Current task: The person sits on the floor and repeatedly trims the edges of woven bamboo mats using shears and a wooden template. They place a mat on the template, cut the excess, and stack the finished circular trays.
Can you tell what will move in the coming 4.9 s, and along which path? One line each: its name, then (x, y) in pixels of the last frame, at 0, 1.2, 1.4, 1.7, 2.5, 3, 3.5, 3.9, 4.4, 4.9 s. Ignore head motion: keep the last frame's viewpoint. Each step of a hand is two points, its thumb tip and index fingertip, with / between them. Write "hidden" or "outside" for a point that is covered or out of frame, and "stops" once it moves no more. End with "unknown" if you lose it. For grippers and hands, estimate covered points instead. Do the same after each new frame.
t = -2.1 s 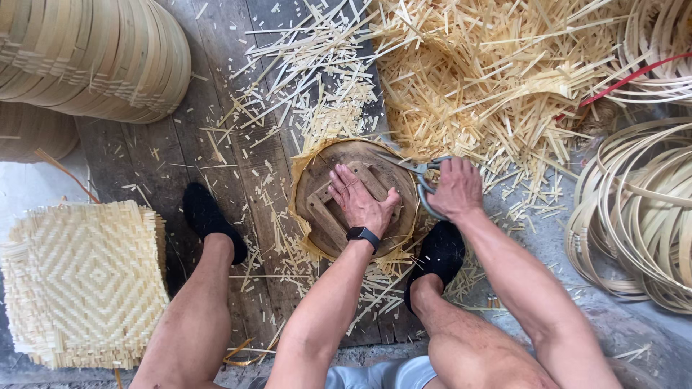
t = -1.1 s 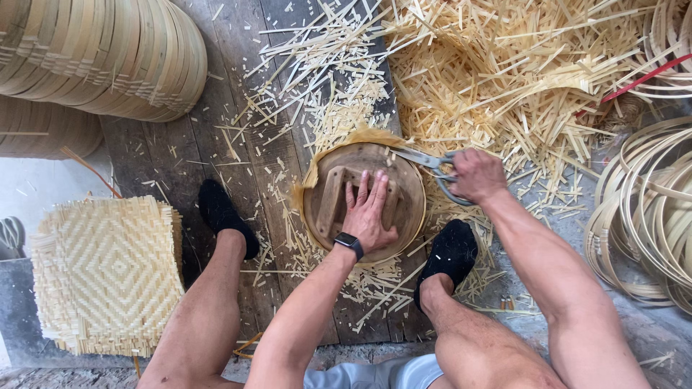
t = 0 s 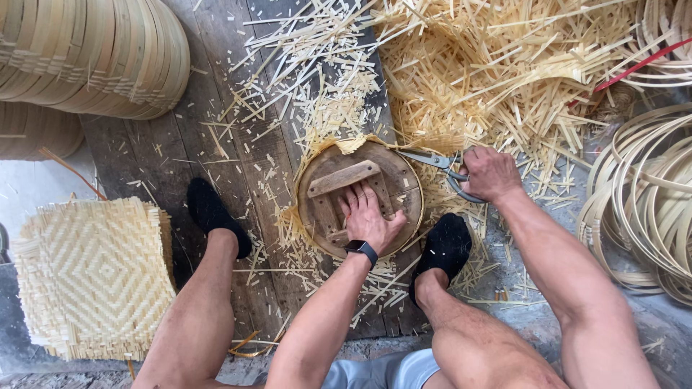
metal shears: (446, 164) (419, 163) (438, 170) (418, 171) (430, 162) (424, 164) (420, 162) (437, 159) (439, 152) (479, 206)
left hand: (402, 214)/(362, 182) (381, 249)/(379, 197) (380, 235)/(367, 187) (402, 200)/(349, 171) (388, 234)/(374, 181) (376, 242)/(386, 194) (397, 208)/(354, 188) (392, 226)/(363, 186) (387, 241)/(373, 195) (382, 237)/(375, 200)
right hand: (459, 170)/(470, 164) (434, 169)/(450, 153) (453, 174)/(463, 170) (430, 172)/(444, 157) (439, 176)/(460, 158) (435, 176)/(456, 159) (429, 177)/(450, 156) (448, 170)/(465, 166) (451, 168)/(467, 172) (481, 227)/(503, 226)

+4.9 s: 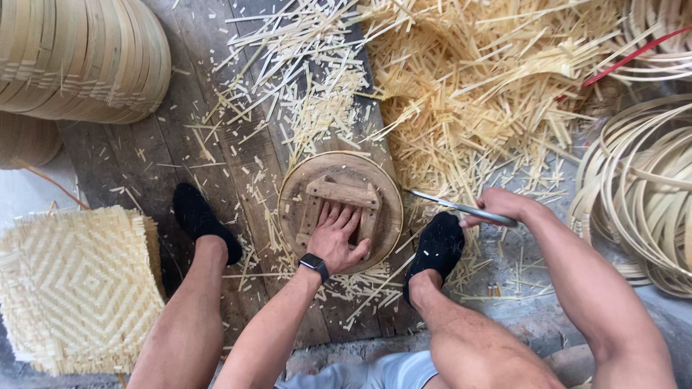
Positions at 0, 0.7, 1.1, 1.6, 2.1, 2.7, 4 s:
metal shears: (463, 209) (466, 172) (476, 177) stops
round wooden template: (341, 212) (347, 217) (347, 217) (347, 217) (348, 216) (352, 207) (334, 190)
round woven bamboo tray: (341, 212) (343, 218) (350, 213) (346, 215) (348, 216) (353, 207) (314, 177)
left hand: (368, 244)/(359, 207) (338, 182)/(336, 182) (362, 160)/(346, 151) (358, 160)/(345, 151) (297, 186)/(295, 184) (296, 229)/(305, 240) (307, 239)/(286, 205)
right hand: (467, 227)/(489, 225) (453, 194)/(480, 193) (406, 207)/(413, 201) (401, 188)/(407, 183) (469, 160)/(464, 157) (413, 204)/(416, 199) (329, 201)/(331, 178)

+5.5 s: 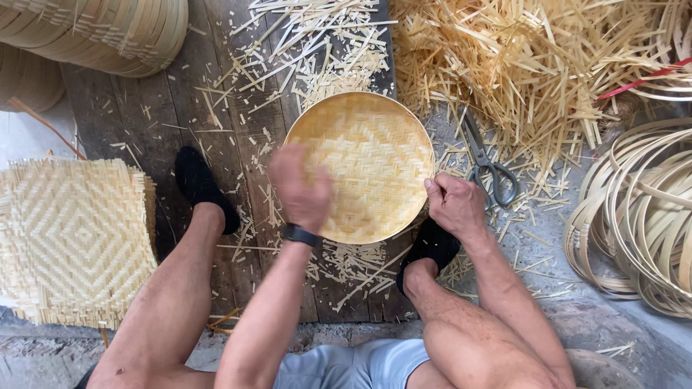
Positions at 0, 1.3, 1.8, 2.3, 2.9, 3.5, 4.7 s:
square woven bamboo mat: (73, 238) (73, 238) (73, 238) (73, 238) (52, 277) outside (356, 169)
square woven bamboo mat: hidden hidden hidden hidden hidden (109, 233) (149, 183)
left hand: (319, 170)/(309, 152) outside outside outside (129, 263)/(133, 264) outside (300, 180)/(292, 174)
right hand: (428, 182)/(439, 196) (423, 210)/(422, 205) (429, 212)/(427, 204) (428, 212)/(425, 205) (435, 208)/(440, 207) (440, 212)/(443, 208) (386, 197)/(405, 155)

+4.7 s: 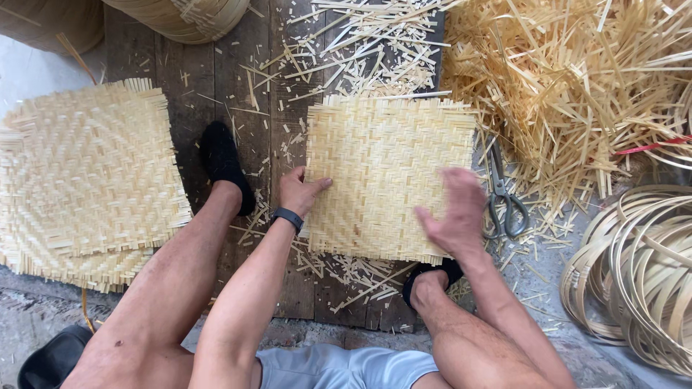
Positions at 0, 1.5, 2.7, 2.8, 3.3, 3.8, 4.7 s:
thin bamboo hoop: hidden outside outside (679, 73) (478, 153) (438, 127) (406, 175)
left hand: (329, 181)/(321, 174) (401, 238)/(387, 179) (454, 185)/(481, 157) (418, 159)/(462, 132) (316, 140)/(334, 167) (458, 254)/(452, 227) (275, 137)/(286, 166)
right hand: (416, 210)/(441, 172) (636, 300)/(676, 305) outside outside outside (642, 149)/(590, 91) (600, 173)/(605, 110)

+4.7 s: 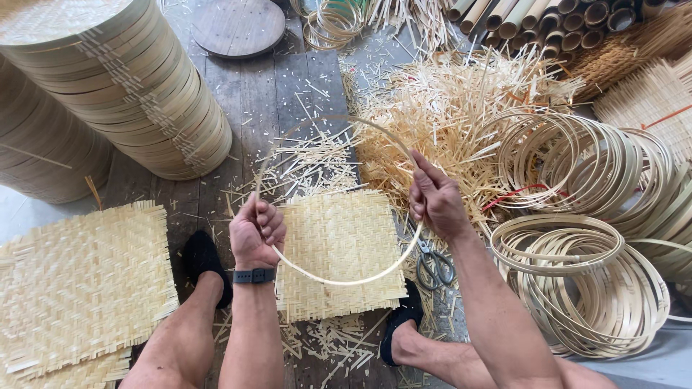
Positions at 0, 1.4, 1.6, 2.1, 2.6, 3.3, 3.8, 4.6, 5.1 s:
square woven bamboo mat: (338, 253) (338, 253) (338, 253) (338, 253) (338, 253) (338, 253) (338, 253) (338, 253) (322, 232)
thin bamboo hoop: (339, 200) (322, 229) (327, 258) (329, 276) (313, 246) (319, 246) (315, 254) (320, 245) (324, 245)
left hand: (249, 196)/(260, 210) (263, 230)/(258, 220) (260, 233)/(273, 241) (264, 237)/(263, 252) (256, 242)/(250, 234) (266, 260)/(262, 251) (263, 270)/(258, 263) (283, 222)/(274, 212) (311, 200)/(309, 205)
right hand: (421, 176)/(413, 154) (371, 219)/(372, 208) (366, 209)/(360, 199) (354, 232)/(342, 223) (358, 232)/(360, 222) (365, 238)/(368, 235) (360, 242)/(364, 240) (325, 260)/(339, 230) (298, 281)/(302, 256)

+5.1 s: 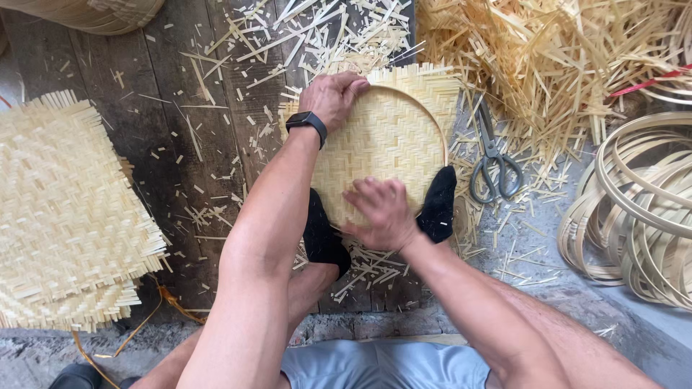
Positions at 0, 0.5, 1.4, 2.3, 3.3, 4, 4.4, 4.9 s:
metal shears: (492, 158) (492, 158) (492, 158) (492, 158) (492, 158) (492, 158) (492, 158) (482, 176)
round wooden template: hidden hidden hidden hidden hidden (371, 180) (365, 193) (360, 188)
square woven bamboo mat: (376, 151) (376, 167) (377, 175) (368, 175) (370, 156) (372, 178) (365, 190) (363, 186)
thin bamboo hoop: (378, 160) (376, 167) (379, 177) (368, 176) (370, 156) (371, 180) (365, 193) (360, 188)
left hand: (363, 86)/(361, 88) (364, 84)/(353, 94) (324, 93)/(321, 78) (288, 155)/(276, 156) (259, 142)/(285, 135) (355, 189)/(311, 158) (345, 196)/(316, 161) (400, 198)/(370, 155)
right hand: (339, 222)/(345, 184) (387, 97)/(383, 94) (338, 99)/(358, 107) (510, 181)/(523, 168) (499, 145)/(462, 145) (384, 176)/(395, 133) (389, 189)/(399, 156) (480, 212)/(494, 197)

